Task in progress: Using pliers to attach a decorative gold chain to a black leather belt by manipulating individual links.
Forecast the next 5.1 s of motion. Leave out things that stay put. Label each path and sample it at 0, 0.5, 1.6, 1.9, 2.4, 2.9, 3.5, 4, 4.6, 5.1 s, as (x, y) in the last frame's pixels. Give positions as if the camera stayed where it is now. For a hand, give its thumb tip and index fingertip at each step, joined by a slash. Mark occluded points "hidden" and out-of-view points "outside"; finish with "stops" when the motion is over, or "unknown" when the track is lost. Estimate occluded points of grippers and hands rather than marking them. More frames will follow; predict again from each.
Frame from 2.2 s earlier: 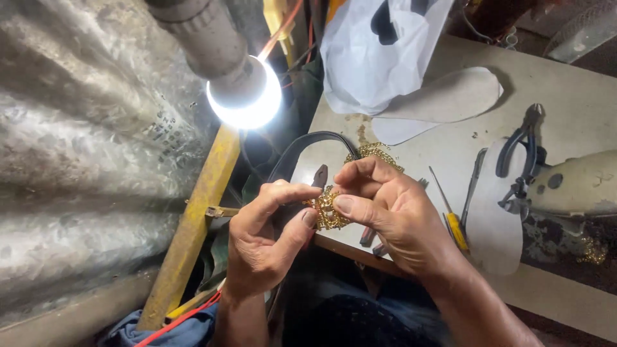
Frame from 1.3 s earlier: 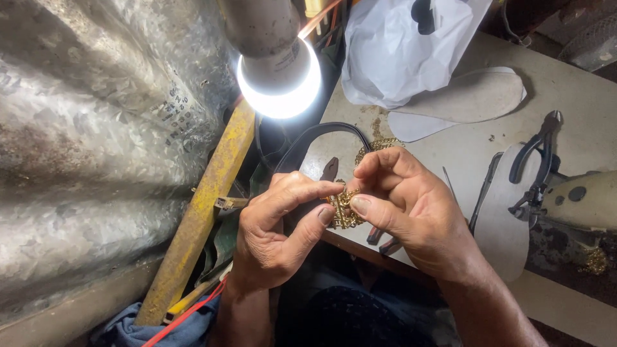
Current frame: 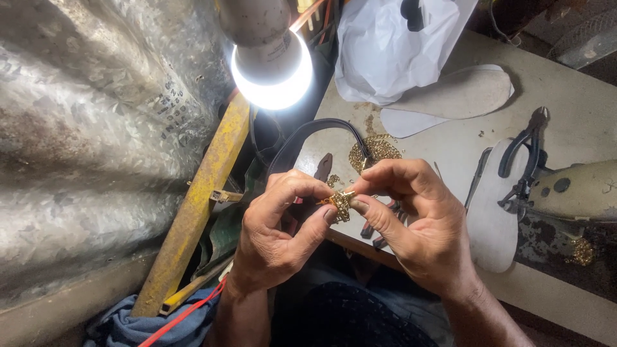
gold chain: (339, 203) (342, 201) (343, 210) (343, 206) (349, 208) stops
left hand: (333, 210)/(332, 200) (336, 210)/(331, 207) (334, 208)/(334, 212) (338, 210)/(334, 209) (344, 212)/(338, 213) (348, 212)/(341, 214) (338, 210)/(340, 207) (342, 214)/(340, 209) (344, 216)/(339, 210) (347, 216)/(338, 218)
right hand: (357, 205)/(369, 178) (351, 212)/(363, 182) (359, 207)/(368, 179) (357, 206)/(370, 183) (357, 206)/(369, 178) (355, 208)/(369, 176) (362, 203)/(377, 182) (362, 208)/(380, 183) (357, 209)/(350, 187) (359, 214)/(357, 211)

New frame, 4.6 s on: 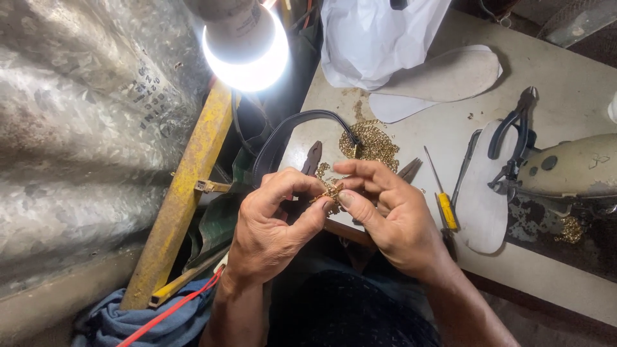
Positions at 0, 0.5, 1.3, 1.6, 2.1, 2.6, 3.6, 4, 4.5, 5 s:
right hand: (343, 196)/(337, 175) (345, 201)/(344, 198) (350, 197)/(343, 200) (347, 202)/(341, 199) (345, 193)/(340, 200) (348, 196)/(342, 196) (344, 202)/(335, 198) (346, 199)/(339, 201) (345, 198)/(341, 200) (343, 201)/(345, 210)

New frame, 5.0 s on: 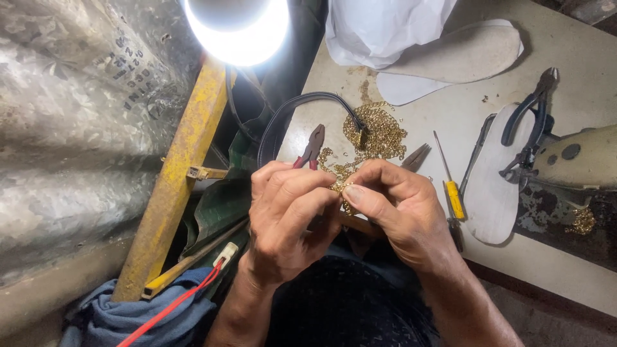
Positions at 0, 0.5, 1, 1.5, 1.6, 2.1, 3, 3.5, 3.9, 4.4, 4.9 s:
black leather belt: (274, 129) (276, 129) (277, 127) (278, 126) (280, 124) (281, 101) (294, 80) (273, 98) (271, 124) (278, 127) (285, 131)
gold chain: (341, 192) (340, 202) (345, 201) (341, 202) (338, 199) (338, 167) (329, 158) (330, 159) (344, 164) (361, 158) (364, 164)
red-handled pliers: (311, 151) (311, 151) (311, 151) (311, 151) (311, 151) (311, 151) (311, 151) (311, 151) (311, 151) (308, 166) (303, 206)
left hand: (341, 202)/(334, 196) (334, 200)/(329, 202) (341, 204)/(334, 204) (333, 203)/(323, 185) (331, 196)/(316, 175) (325, 157)/(304, 139) (317, 151)/(294, 131) (314, 148)/(309, 142) (300, 182)/(294, 176) (315, 181)/(300, 174) (300, 233)/(298, 240)
right hand: (349, 190)/(351, 199) (348, 199)/(341, 197) (352, 199)/(349, 203) (354, 196)/(343, 186) (349, 194)/(336, 180) (344, 154)/(339, 157) (337, 147)/(328, 150) (335, 150)/(333, 157) (349, 149)/(342, 152) (370, 141)/(361, 137) (372, 151)/(367, 147)

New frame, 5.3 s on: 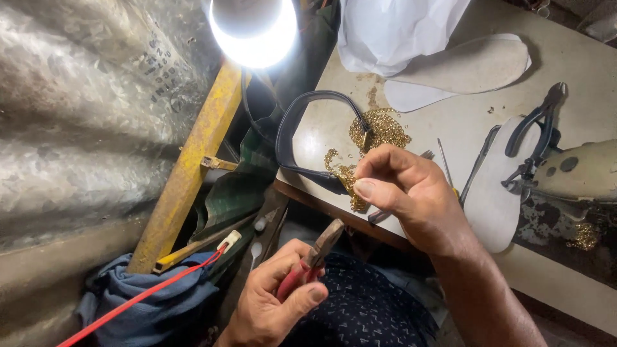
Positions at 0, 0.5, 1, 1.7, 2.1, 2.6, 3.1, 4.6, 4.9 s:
black leather belt: (286, 128) (284, 132) (280, 134) (271, 138) (268, 138) (262, 141) (267, 139) stops
gold chain: (351, 187) (339, 202) (328, 199) (320, 204) (317, 204) (318, 201) stops
red-handled pliers: (308, 264) (313, 251) (308, 250) (301, 254) (296, 255) (292, 246) stops
left hand: (319, 284)/(315, 292) (320, 267)/(336, 256) (318, 265)/(327, 246) (309, 269)/(319, 265) (302, 266)/(300, 280) (298, 257)/(294, 273) (297, 257)/(296, 266) (298, 256)/(295, 260) (298, 257)/(290, 268)
right hand: (361, 187)/(362, 185) (347, 203)/(352, 203) (337, 206)/(342, 208) (326, 213)/(328, 208) (323, 215)/(324, 211) (324, 207)/(324, 203) (332, 202)/(329, 198) (328, 199)/(327, 199) (329, 204)/(326, 203)

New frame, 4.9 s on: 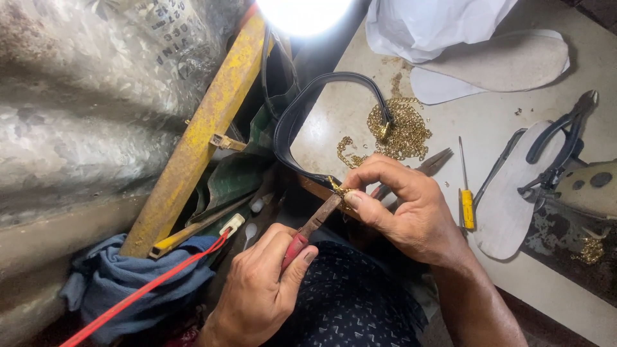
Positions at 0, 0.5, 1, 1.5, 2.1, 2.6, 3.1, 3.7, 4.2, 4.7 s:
black leather belt: (290, 116) (290, 116) (302, 119) (316, 116) (302, 108) (298, 96) (297, 92) (293, 92) stops
gold chain: (342, 191) (341, 191) (375, 143) (390, 152) (380, 154) (369, 149) (363, 146) (364, 141) (364, 148) (364, 150)
red-handled pliers: (302, 236) (303, 236) (334, 184) (341, 180) stops
left hand: (310, 249)/(299, 259) (312, 245)/(297, 262) (337, 204)/(326, 203) (361, 203)/(356, 181) (361, 166)/(369, 162) (352, 155)/(360, 147) (358, 152)/(357, 149) (362, 151)/(359, 146) (360, 153)/(360, 147) (358, 155)/(356, 153)
right hand: (350, 196)/(347, 194) (350, 195)/(346, 193) (387, 134)/(377, 127) (400, 145)/(384, 131) (393, 147)/(397, 117) (384, 140)/(390, 111) (380, 143)/(387, 118) (374, 146)/(368, 144) (375, 148)/(378, 155) (378, 142)/(371, 149)

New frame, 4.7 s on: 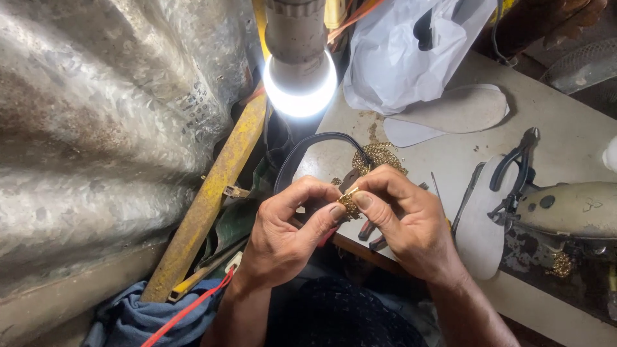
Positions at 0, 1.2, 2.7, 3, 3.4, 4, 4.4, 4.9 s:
black leather belt: (288, 164) (286, 163) (291, 162) (290, 161) (291, 161) (293, 158) (293, 158) (308, 161)
gold chain: (348, 203) (346, 207) (343, 204) (343, 200) (337, 206) (330, 204) (328, 203) (332, 208)
left hand: (344, 208)/(342, 207) (335, 207)/(338, 207) (333, 207)/(335, 206) (335, 205)/(333, 208) (329, 203)/(327, 211) (318, 201)/(323, 209) (314, 199)/(323, 205) (318, 204)/(328, 209)
right hand: (358, 197)/(354, 202) (356, 203)/(349, 205) (354, 199)/(341, 195) (355, 198)/(345, 194) (347, 202)/(342, 191) (341, 206)/(341, 185) (337, 203)/(338, 185) (344, 202)/(345, 184)

